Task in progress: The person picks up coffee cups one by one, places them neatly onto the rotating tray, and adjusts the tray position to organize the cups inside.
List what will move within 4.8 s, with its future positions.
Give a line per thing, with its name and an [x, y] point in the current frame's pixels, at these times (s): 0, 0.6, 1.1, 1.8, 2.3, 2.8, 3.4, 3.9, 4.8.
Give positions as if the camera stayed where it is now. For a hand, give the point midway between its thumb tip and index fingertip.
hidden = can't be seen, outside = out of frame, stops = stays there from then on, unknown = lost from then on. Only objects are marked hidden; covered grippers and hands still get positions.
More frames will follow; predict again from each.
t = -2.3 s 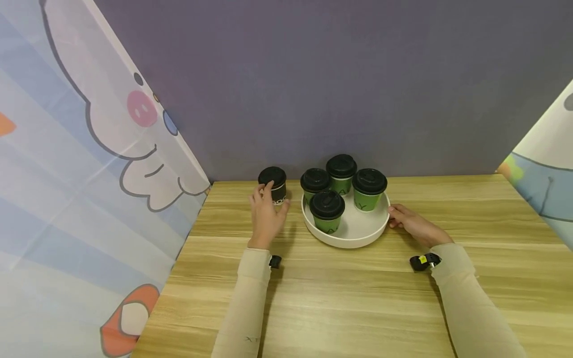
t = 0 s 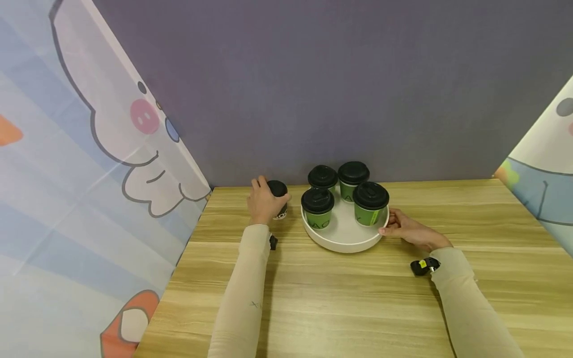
black lidded coffee cup: [278, 199] [277, 199] [277, 201] [276, 204] [277, 205] [278, 206] [289, 213] [317, 216] [340, 222]
left hand: [277, 187] [277, 188] [276, 192] [275, 198] [276, 201] [276, 202] [290, 208] [321, 215] [345, 221]

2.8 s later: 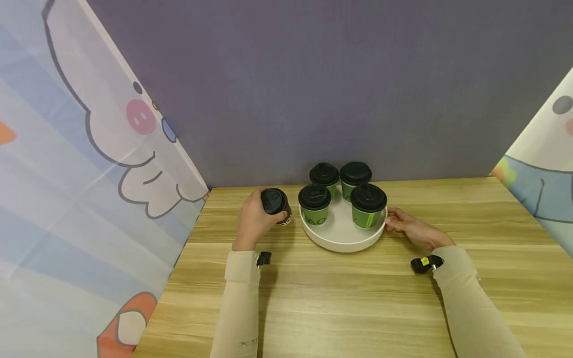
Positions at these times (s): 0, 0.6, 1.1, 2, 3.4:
black lidded coffee cup: [277, 206] [288, 213] [316, 216] [339, 222] [340, 219]
left hand: [274, 202] [289, 208] [320, 215] [344, 220] [347, 219]

